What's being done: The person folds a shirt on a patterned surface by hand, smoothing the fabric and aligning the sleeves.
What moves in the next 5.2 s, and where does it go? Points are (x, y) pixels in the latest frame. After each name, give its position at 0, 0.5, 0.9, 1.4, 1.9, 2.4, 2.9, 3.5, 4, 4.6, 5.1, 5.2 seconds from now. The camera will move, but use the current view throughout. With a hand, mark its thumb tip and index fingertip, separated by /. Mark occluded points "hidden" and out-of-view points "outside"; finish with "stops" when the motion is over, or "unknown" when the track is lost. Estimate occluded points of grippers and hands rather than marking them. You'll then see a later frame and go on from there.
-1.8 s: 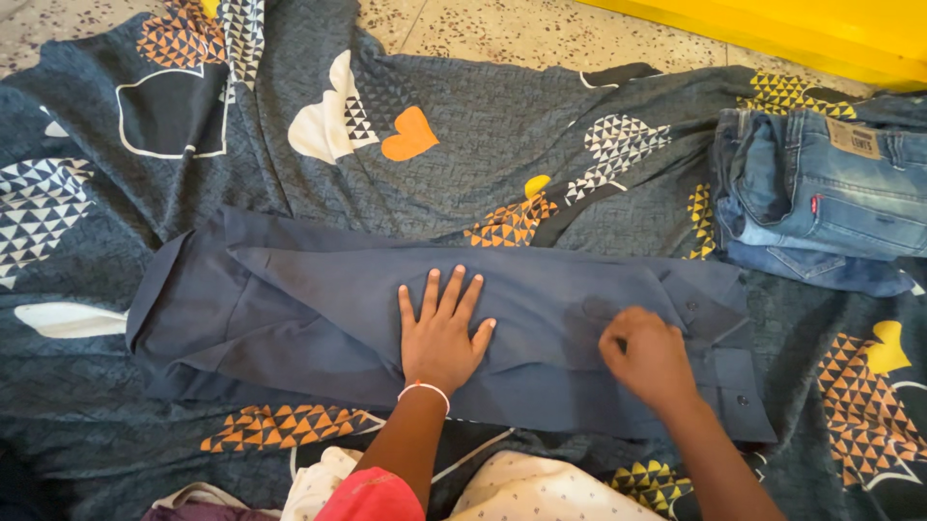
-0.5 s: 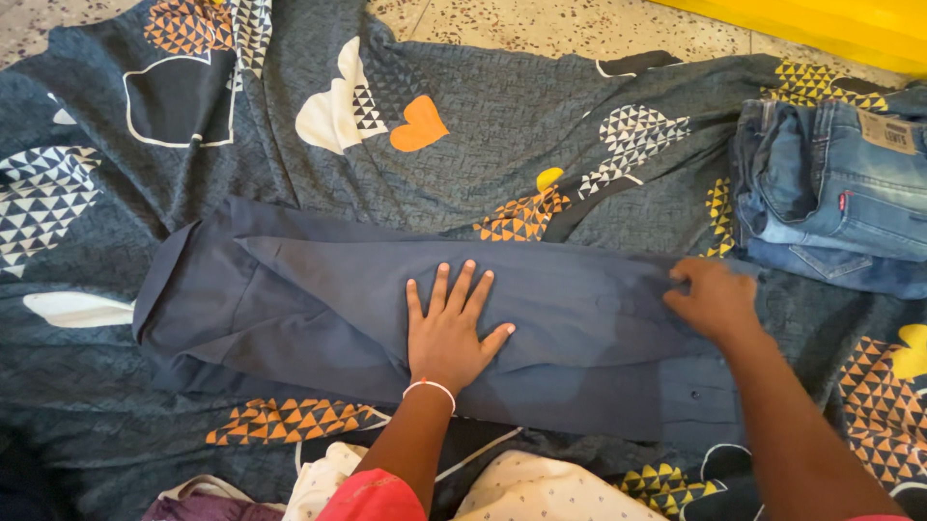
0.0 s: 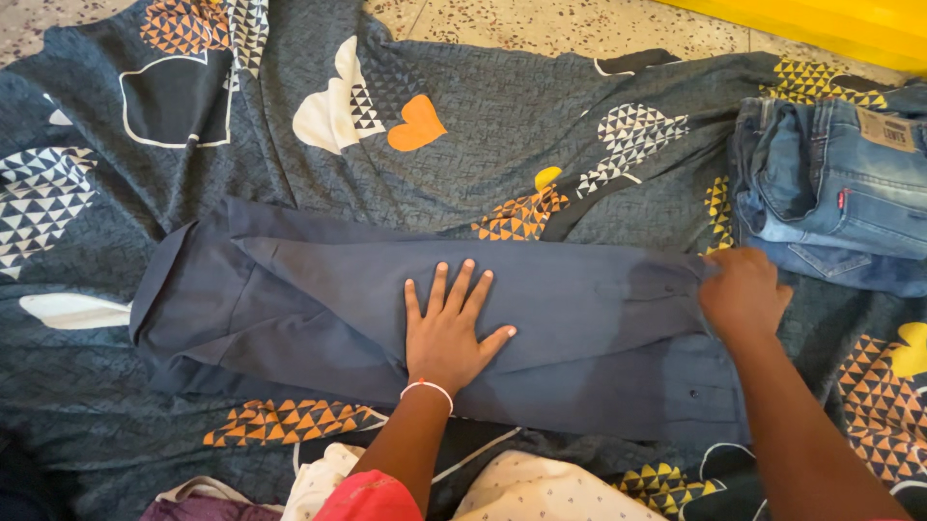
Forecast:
left hand: (511, 329)/(485, 272) (511, 329)/(486, 272) (510, 327)/(486, 270) (511, 323)/(490, 265) (603, 312)/(600, 269) (601, 309)/(600, 265) (603, 308)/(602, 264) (481, 286)/(451, 243) (476, 287)/(445, 246) (328, 287)/(292, 250) (312, 277)/(265, 246) (355, 280)/(315, 236)
right hand: (714, 283)/(714, 255) (712, 306)/(749, 262) (740, 293)/(754, 249) (616, 301)/(637, 261) (631, 299)/(647, 260) (677, 297)/(699, 258) (646, 292)/(671, 257) (644, 295)/(667, 259) (492, 309)/(515, 263) (492, 314)/(511, 269) stops

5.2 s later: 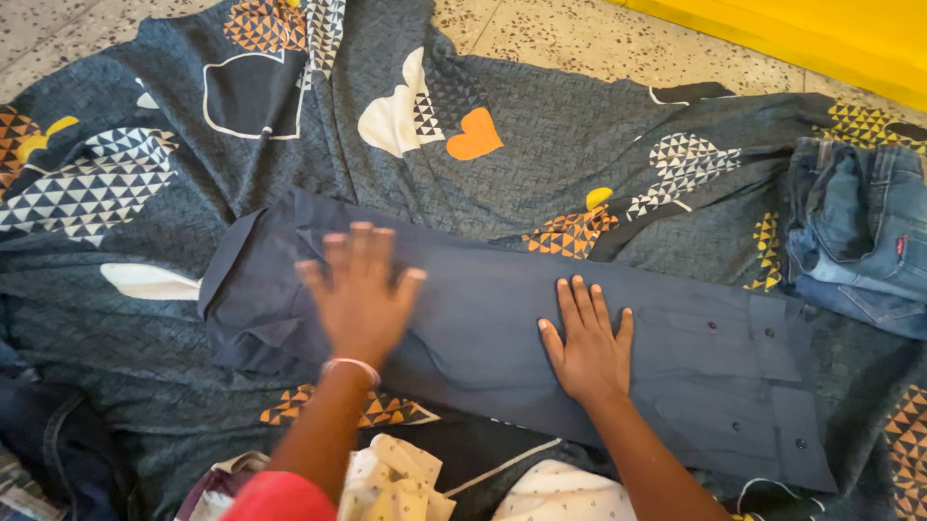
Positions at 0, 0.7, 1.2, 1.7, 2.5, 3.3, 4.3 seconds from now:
left hand: (416, 276)/(381, 230) (505, 331)/(488, 278) (533, 341)/(525, 287) (587, 384)/(595, 340) (613, 388)/(608, 330) (611, 390)/(606, 332) (737, 401)/(733, 341)
right hand: (544, 324)/(567, 282) (609, 357)/(642, 315) (696, 373)/(710, 344) (780, 361)/(807, 353) (795, 372)/(815, 380) (788, 376)/(783, 368) (816, 375)/(804, 366)

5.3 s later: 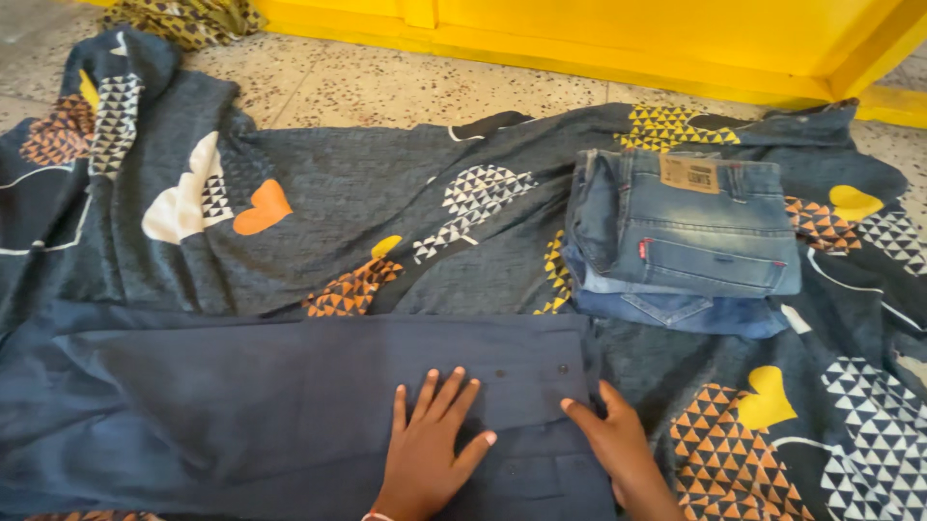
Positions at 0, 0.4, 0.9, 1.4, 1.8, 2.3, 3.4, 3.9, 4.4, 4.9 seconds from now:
left hand: (491, 438)/(475, 380) (533, 388)/(513, 360) (509, 371)/(510, 356) (506, 394)/(494, 360) (501, 423)/(477, 344) (517, 421)/(500, 349) (519, 391)/(509, 338) (511, 401)/(508, 340) (486, 395)/(487, 332) (417, 398)/(423, 336)
right hand: (568, 403)/(581, 384) (560, 405)/(565, 376) (508, 445)/(515, 383) (528, 425)/(519, 403) (564, 390)/(589, 358) (554, 384)/(551, 352) (512, 403)/(536, 347) (538, 377)/(548, 341) (562, 372)/(536, 346) (474, 383)/(468, 350)

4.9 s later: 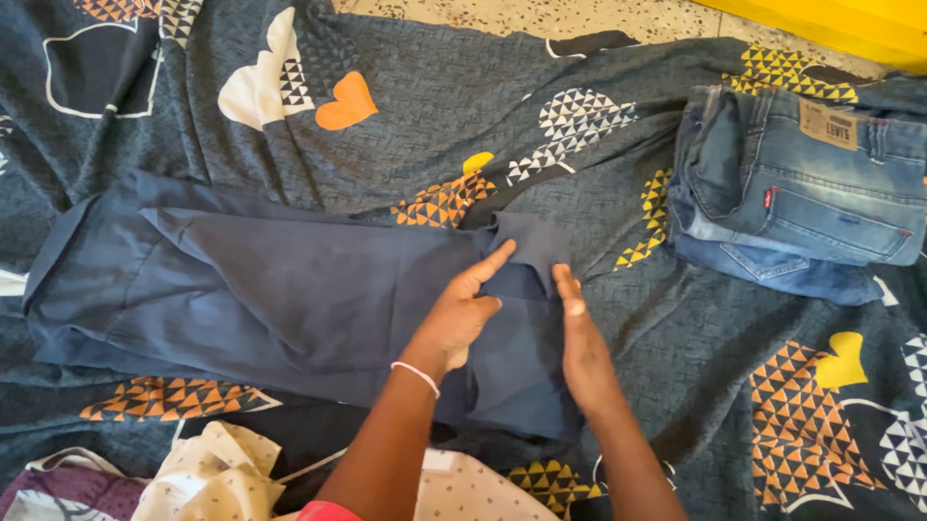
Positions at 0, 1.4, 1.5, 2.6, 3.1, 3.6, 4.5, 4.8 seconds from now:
left hand: (502, 310)/(513, 249) (511, 269)/(501, 273) (510, 266)/(498, 270) (475, 297)/(448, 311) (480, 305)/(441, 310) (468, 309)/(448, 284) (467, 319)/(469, 303) (452, 301)/(457, 283)
right hand: (575, 301)/(558, 270) (517, 310)/(526, 284) (518, 310)/(526, 285) (513, 319)/(525, 287) (514, 339)/(529, 298) (516, 341)/(522, 306) (520, 314)/(523, 293) (548, 328)/(550, 302)

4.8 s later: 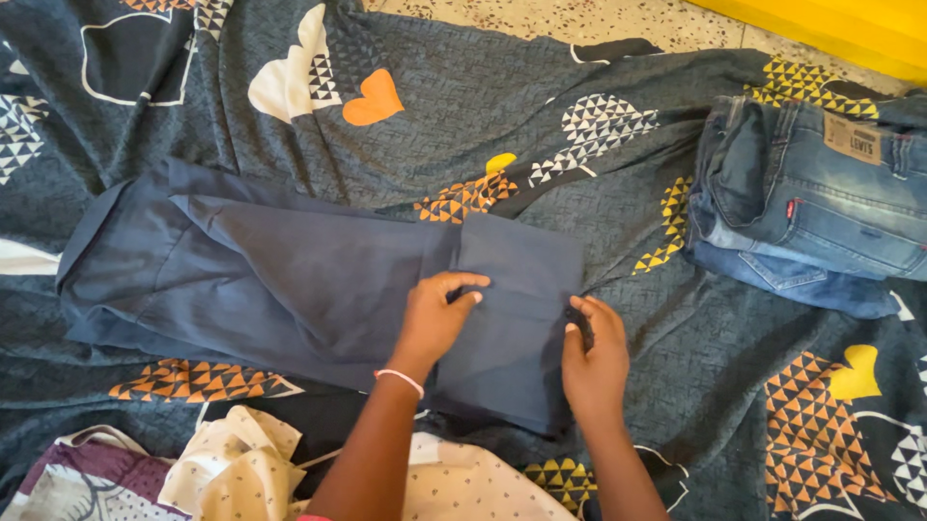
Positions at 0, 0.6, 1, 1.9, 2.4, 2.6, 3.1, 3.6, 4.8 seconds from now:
navy blue button-up shirt: (356, 301) (353, 295) (352, 300) (349, 301) (343, 300) (341, 301) (339, 293) stops
left hand: (478, 298)/(484, 281) (425, 299)/(432, 270) (405, 303)/(409, 266) (384, 302)/(388, 262) (350, 298)/(354, 258) (346, 293)/(353, 255) (444, 302)/(432, 258) (391, 290)/(372, 244) (418, 274)/(413, 233)
right hand: (573, 327)/(575, 302) (500, 335)/(512, 291) (520, 328)/(528, 287) (517, 324)/(536, 278) (503, 326)/(518, 283) (500, 326)/(512, 285) (459, 323)/(476, 282) (460, 323)/(480, 282) (437, 273)/(455, 238)

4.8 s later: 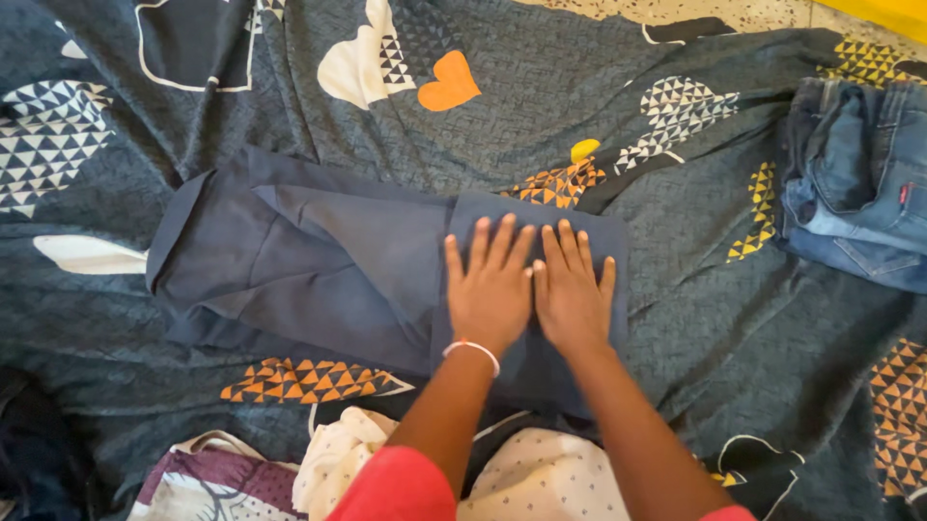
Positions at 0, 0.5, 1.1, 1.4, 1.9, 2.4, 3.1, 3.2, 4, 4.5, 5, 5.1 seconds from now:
left hand: (529, 269)/(522, 228) (542, 252)/(542, 210) (517, 243)/(491, 196) (514, 243)/(489, 196) (512, 240)/(488, 195) (511, 242)/(487, 195) (506, 242)/(482, 195) (505, 241)/(482, 194) (502, 240)/(483, 196) (531, 299)/(515, 251) (479, 289)/(458, 243) (477, 290)/(457, 243)
right hand: (537, 267)/(552, 231) (553, 249)/(567, 212) (554, 258)/(582, 215) (591, 252)/(627, 215) (563, 250)/(589, 220) (580, 236)/(609, 200) (590, 241)/(616, 203) (595, 236)/(622, 200) (560, 283)/(582, 247) stops

